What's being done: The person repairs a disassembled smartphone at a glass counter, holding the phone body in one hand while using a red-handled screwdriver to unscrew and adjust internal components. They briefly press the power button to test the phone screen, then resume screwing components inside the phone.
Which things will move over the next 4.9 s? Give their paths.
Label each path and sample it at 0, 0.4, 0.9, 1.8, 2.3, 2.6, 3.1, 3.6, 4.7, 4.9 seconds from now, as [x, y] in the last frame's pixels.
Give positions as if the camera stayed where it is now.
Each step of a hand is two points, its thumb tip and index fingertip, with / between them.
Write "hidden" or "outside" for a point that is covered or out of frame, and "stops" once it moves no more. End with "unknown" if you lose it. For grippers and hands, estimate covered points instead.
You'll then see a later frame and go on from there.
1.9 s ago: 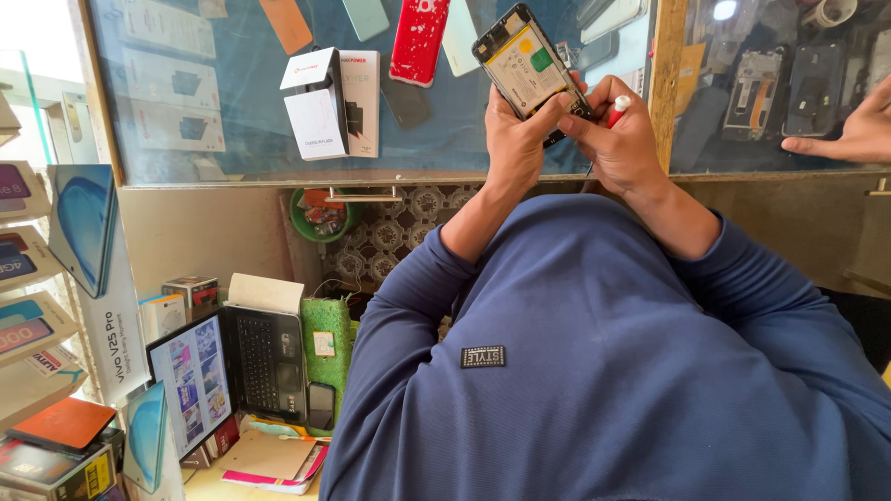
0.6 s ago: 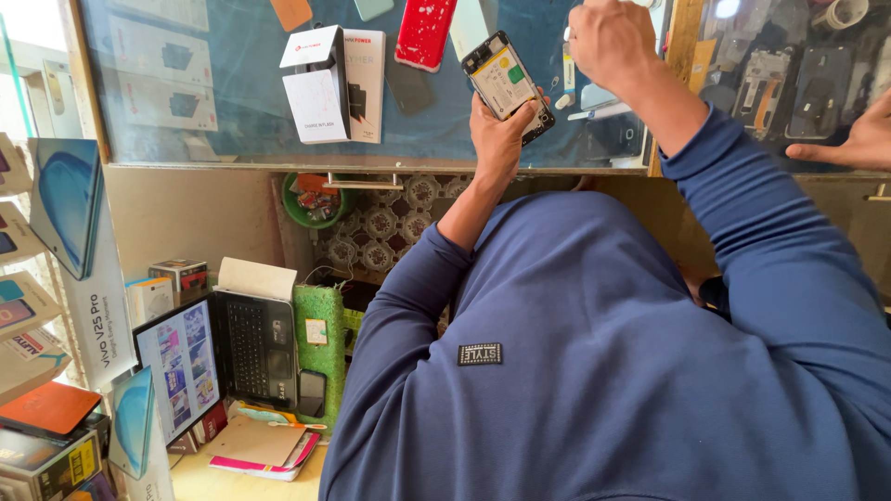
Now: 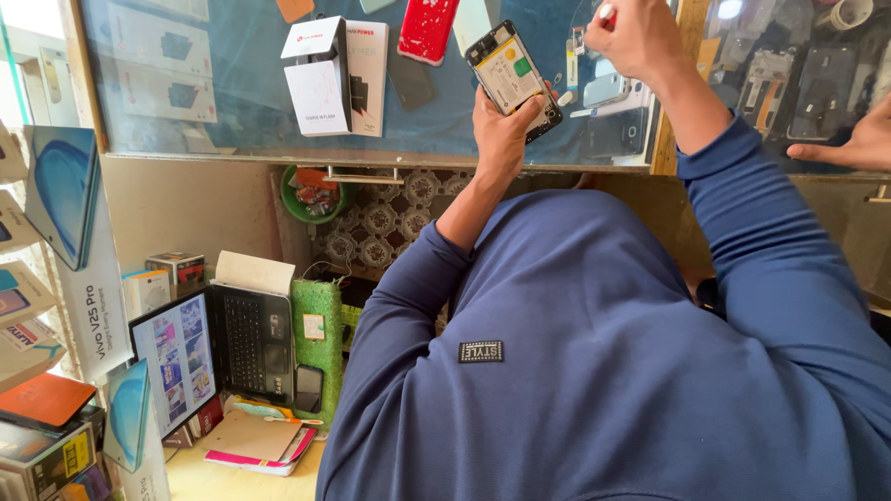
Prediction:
disassembled smartphone: [512, 78] [526, 67] [532, 66] [550, 59] [548, 54] [546, 57] [551, 54] [551, 57] stops
red and white screwdriver: [604, 14] [613, 83] [614, 84] [636, 63] [632, 57] [631, 63] [629, 67] [616, 78] [631, 78] [631, 80]
left hand: [541, 91]/[518, 66] [556, 89]/[526, 61] [562, 90]/[533, 64] [576, 84]/[549, 61] [575, 78]/[548, 55] [575, 77]/[547, 53] [578, 80]/[548, 58] stops
right hand: [587, 25]/[602, 27] [575, 88]/[582, 81] [576, 84]/[583, 78] [593, 78]/[593, 68] [589, 76]/[591, 65] [589, 76]/[594, 67] [591, 79]/[596, 72] [590, 78]/[600, 80] [592, 86]/[600, 78] [593, 87]/[600, 78]

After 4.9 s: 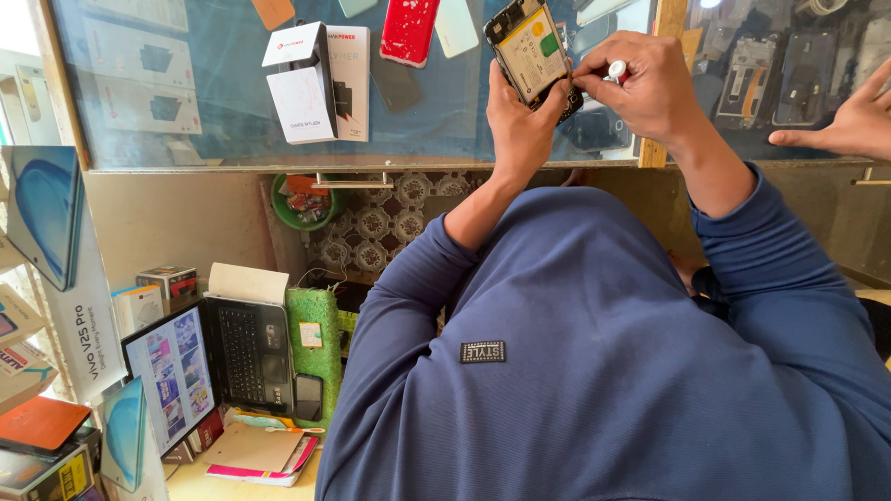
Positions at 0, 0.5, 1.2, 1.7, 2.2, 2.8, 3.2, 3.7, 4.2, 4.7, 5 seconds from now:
disassembled smartphone: [533, 58] [535, 59] [544, 59] [538, 59] [540, 58] [535, 57] [531, 59] [528, 71] [521, 77] stops
red and white screwdriver: [615, 74] [624, 68] [629, 54] [625, 54] [627, 53] [627, 58] [635, 50] [628, 47] [623, 43] [612, 52] [613, 52]
left hand: [564, 79]/[535, 57] [566, 80]/[536, 59] [570, 83]/[540, 61] [566, 80]/[536, 58] [566, 81]/[536, 59] [566, 79]/[532, 56] [563, 75]/[542, 47] [560, 81]/[556, 50] [553, 81]/[547, 58] stops
right hand: [578, 82]/[584, 73] [585, 75]/[586, 69] [581, 75]/[586, 67] [579, 76]/[583, 67] [579, 76]/[584, 66] [576, 73]/[583, 70] [578, 71]/[585, 62] [602, 54]/[601, 32] [632, 36]/[652, 12] [614, 45]/[634, 27] [617, 44]/[636, 26]

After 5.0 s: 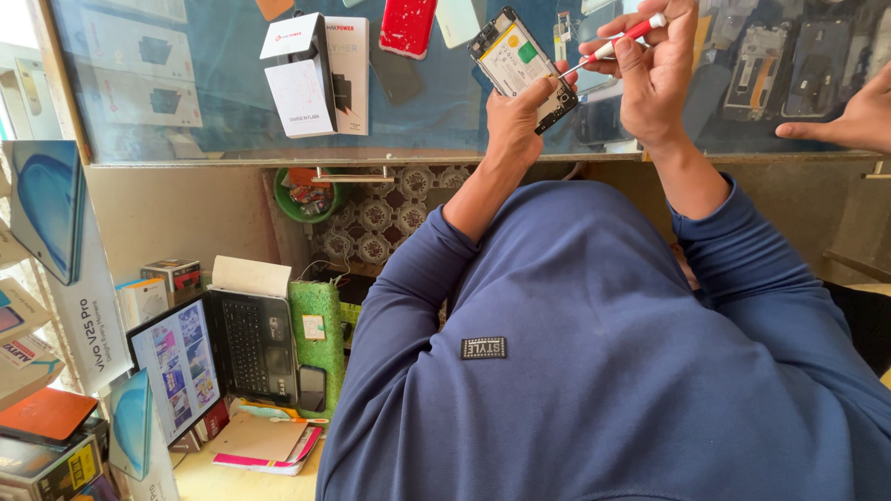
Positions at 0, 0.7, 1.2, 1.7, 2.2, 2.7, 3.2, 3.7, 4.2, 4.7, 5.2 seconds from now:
red and white screwdriver: [618, 43] [618, 39] [617, 40] [615, 40] [617, 41] [612, 46] [572, 68] [568, 51] stops
right hand: [621, 35]/[641, 16] [624, 30]/[645, 7] [623, 30]/[646, 4] [619, 33]/[640, 16] [621, 34]/[644, 19] [610, 41]/[630, 16] [562, 67]/[563, 30] [569, 54]/[553, 27] [566, 45]/[557, 19] [557, 39]/[559, 23] [560, 43]/[566, 23]

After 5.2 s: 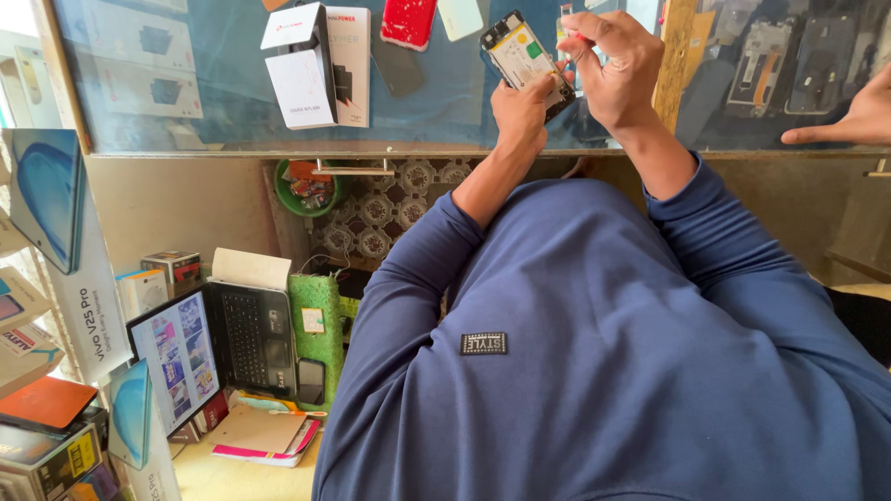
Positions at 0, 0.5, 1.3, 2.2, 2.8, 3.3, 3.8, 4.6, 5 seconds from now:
disassembled smartphone: [528, 65] [528, 67] [528, 66] [544, 55] [544, 43] [574, 120] [567, 125] [534, 117] [529, 110]
red and white screwdriver: [572, 45] [572, 54] [576, 56] [624, 70] [636, 63] [627, 23] [623, 32] [592, 19] [581, 15]
left hand: [559, 63]/[552, 43] [561, 63]/[556, 44] [557, 63]/[545, 42] [572, 79]/[571, 57] [536, 58]/[546, 31] [569, 88]/[583, 87] [583, 99]/[584, 93] [541, 85]/[542, 78] [536, 77]/[535, 72]
right hand: [563, 36]/[569, 16] [575, 33]/[573, 26] [566, 45]/[571, 35] [586, 70]/[590, 72] [585, 76]/[590, 56] [575, 53]/[574, 41] [570, 61]/[570, 53] unknown

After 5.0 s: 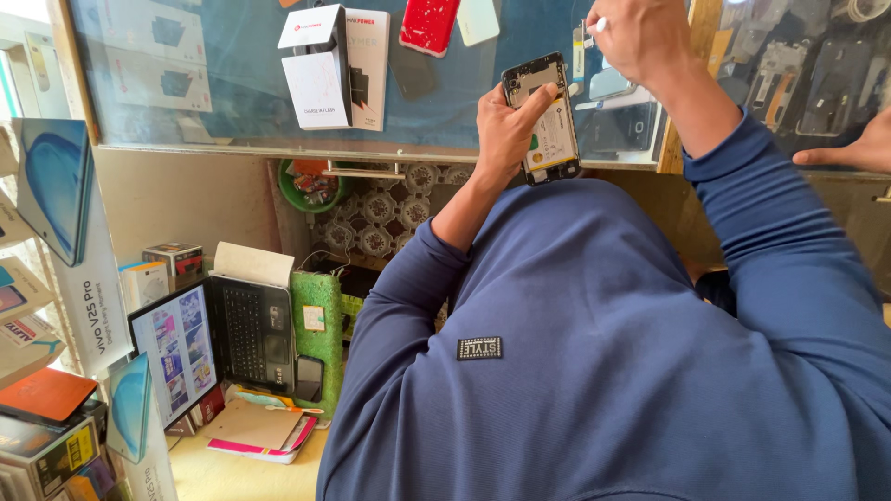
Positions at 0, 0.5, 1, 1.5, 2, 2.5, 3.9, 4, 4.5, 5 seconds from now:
disassembled smartphone: [543, 120] [552, 120] [551, 119] [557, 114] [561, 110] [563, 96] [565, 141] [566, 140] [567, 137] [571, 126]
red and white screwdriver: [599, 26] [592, 19] [631, 61] [634, 85] [640, 84] [649, 77] [639, 65] [634, 68] [628, 65] [618, 69]
left hand: [552, 87]/[551, 82] [555, 93]/[560, 84] [563, 89]/[562, 85] [573, 87]/[568, 81] [578, 83]/[571, 78] [583, 90]/[569, 86] [573, 108]/[570, 62] [574, 106]/[570, 61] [574, 102]/[572, 57] [583, 91]/[586, 47]
right hand: [595, 17]/[594, 23] [590, 25]/[601, 21] [593, 74]/[603, 70] [588, 85]/[601, 77] [589, 81]/[604, 79] [594, 81]/[602, 74] [636, 60]/[660, 26] [630, 64]/[653, 29] [621, 63]/[643, 30] [602, 76]/[614, 39]

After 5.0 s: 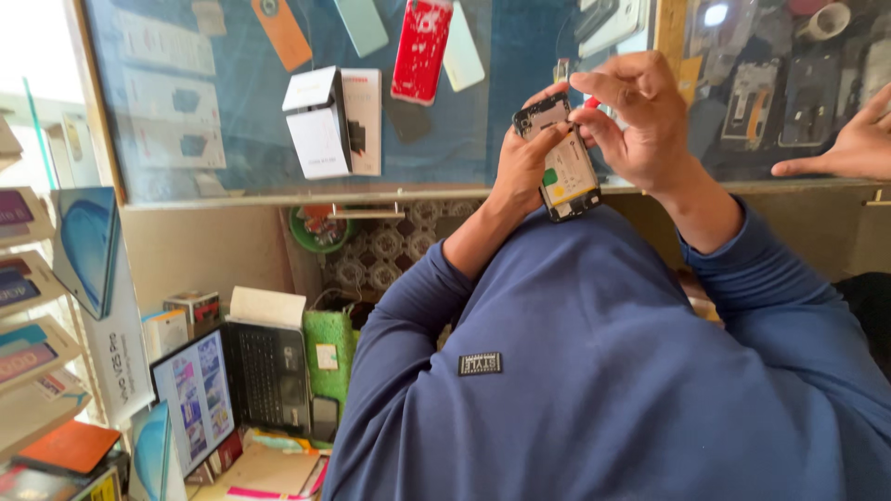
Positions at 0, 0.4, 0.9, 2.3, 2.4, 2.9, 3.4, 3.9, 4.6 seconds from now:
disassembled smartphone: [558, 156] [565, 149] [570, 141] [578, 148] [579, 148] [578, 147] [584, 139] [587, 142] [572, 138]
red and white screwdriver: [590, 104] [608, 97] [612, 84] [610, 116] [611, 114] [612, 113] [694, 63] [658, 106] [700, 66]
left hand: [566, 124]/[564, 84] [575, 117]/[579, 77] [583, 108]/[589, 74] [593, 120]/[603, 80] [595, 118]/[605, 79] [594, 115]/[606, 74] [539, 82]/[612, 62] [563, 90]/[617, 79] [584, 110]/[594, 103]
right hand: [577, 111]/[582, 79] [593, 102]/[599, 72] [619, 82]/[606, 56] [616, 107]/[622, 98] [612, 107]/[622, 96] [622, 101]/[628, 90] [680, 65]/[678, 47] [620, 116]/[623, 113] [685, 80]/[697, 28]

